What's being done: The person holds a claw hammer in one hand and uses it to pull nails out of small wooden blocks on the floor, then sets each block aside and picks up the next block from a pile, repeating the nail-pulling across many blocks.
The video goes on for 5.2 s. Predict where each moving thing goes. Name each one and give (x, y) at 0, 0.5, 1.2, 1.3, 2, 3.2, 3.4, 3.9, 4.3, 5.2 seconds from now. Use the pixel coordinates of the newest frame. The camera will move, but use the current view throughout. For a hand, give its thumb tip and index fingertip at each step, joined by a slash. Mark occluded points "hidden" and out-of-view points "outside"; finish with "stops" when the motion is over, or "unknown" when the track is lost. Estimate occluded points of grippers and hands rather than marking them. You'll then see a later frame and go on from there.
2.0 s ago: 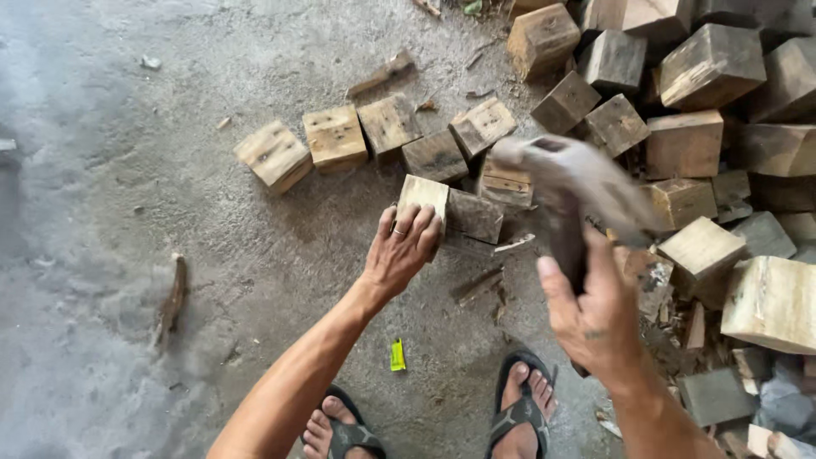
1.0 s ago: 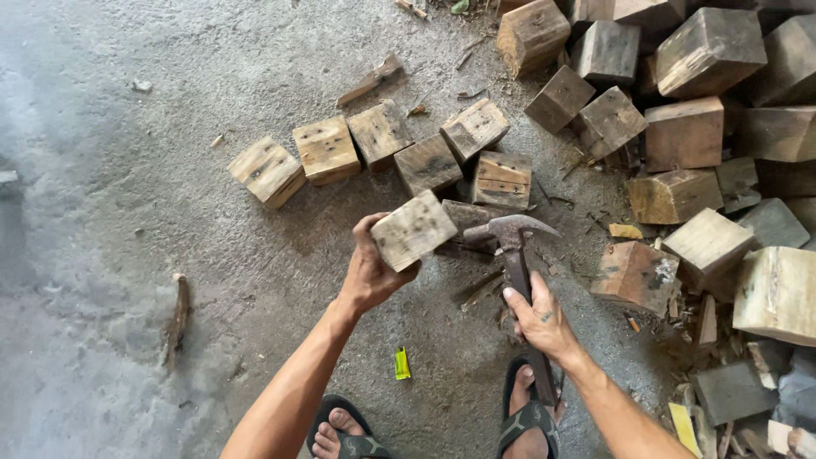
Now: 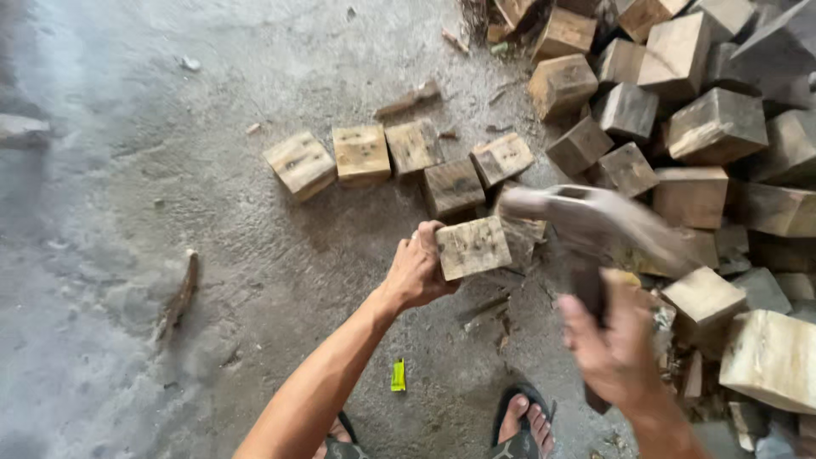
claw hammer: (587, 261) (557, 282) (606, 260) (747, 291) (724, 371) (617, 293) (547, 322) (492, 375) (493, 371) (450, 278)
pale wooden block with nails: (472, 247) (478, 245) (486, 251) (486, 252) (480, 257) (423, 259) (407, 264) (379, 264) (389, 261) (399, 255)
left hand: (457, 284)/(441, 228) (464, 280)/(445, 226) (469, 287)/(451, 227) (467, 285)/(451, 228) (462, 288)/(447, 234) (415, 281)/(396, 238) (403, 294)/(375, 250) (341, 276)/(335, 274) (387, 295)/(365, 240) (394, 287)/(374, 239)
right hand: (573, 305)/(581, 290) (552, 311)/(566, 292) (599, 302)/(609, 293) (670, 338)/(693, 313) (689, 349)/(720, 361) (577, 318)/(587, 307) (530, 347)/(535, 346) (485, 396)/(487, 400) (486, 391)/(490, 395) (449, 297)/(460, 296)

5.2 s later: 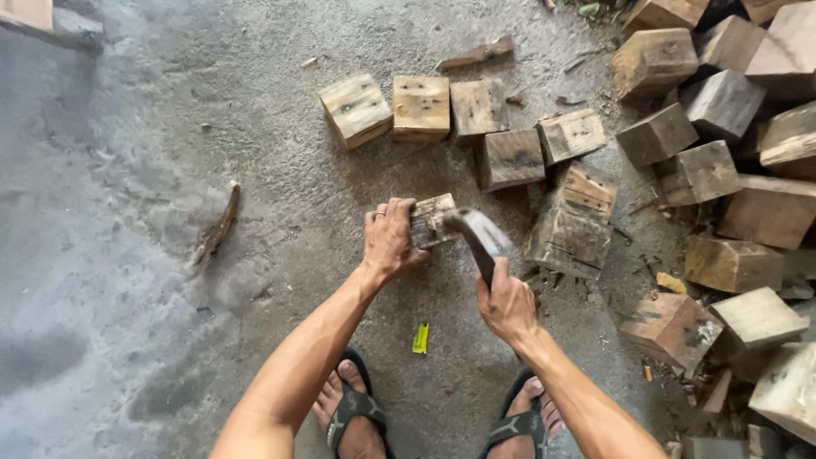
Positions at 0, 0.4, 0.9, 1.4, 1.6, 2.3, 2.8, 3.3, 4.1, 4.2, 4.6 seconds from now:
claw hammer: (483, 252) (686, 381) (503, 316) (504, 334) (505, 331) (653, 299) (552, 272) (540, 271) (720, 310) (731, 402) (562, 266)
pale wooden block with nails: (432, 221) (438, 225) (429, 215) (433, 243) (441, 241) (458, 238) (457, 242) (458, 244) (455, 242) (454, 244) (458, 238)
left hand: (424, 252)/(412, 200) (428, 256)/(415, 205) (438, 250)/(403, 205) (399, 258)/(424, 200) (419, 259)/(431, 205) (443, 264)/(432, 217) (444, 270)/(428, 225) (444, 274)/(426, 228) (441, 275)/(427, 225) (441, 276)/(426, 226) (444, 269)/(429, 224)
right hand: (480, 272)/(490, 273) (561, 329)/(576, 323) (497, 337)/(504, 325) (492, 349)/(491, 350) (497, 348)/(492, 344) (607, 326)/(618, 302) (548, 287)/(540, 281) (533, 286)/(528, 284) (633, 326)/(664, 316) (659, 373)/(698, 361) (541, 295)/(558, 285)

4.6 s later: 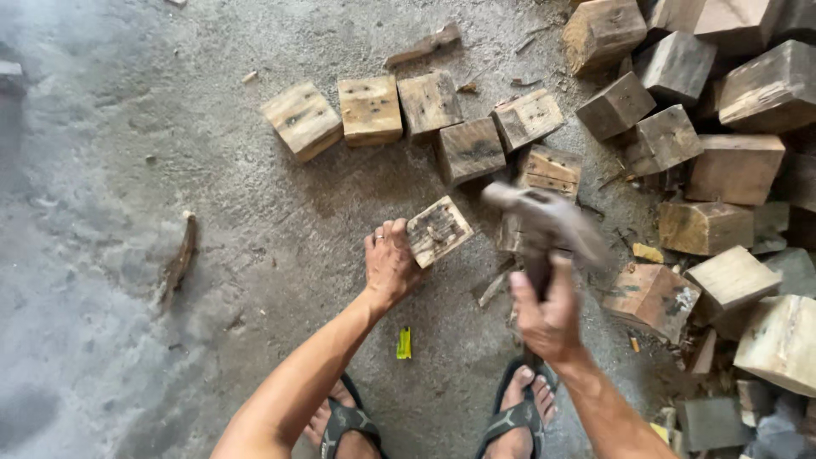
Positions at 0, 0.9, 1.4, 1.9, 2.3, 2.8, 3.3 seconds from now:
claw hammer: (538, 249) (646, 349) (512, 289) (530, 241) (472, 267) (470, 267) (524, 265)
right hand: (521, 280)/(536, 268) (587, 333)/(600, 311) (499, 314)/(503, 303) (515, 269)/(524, 252) (474, 298)/(481, 276) (471, 293)/(480, 274) (512, 290)/(520, 277)

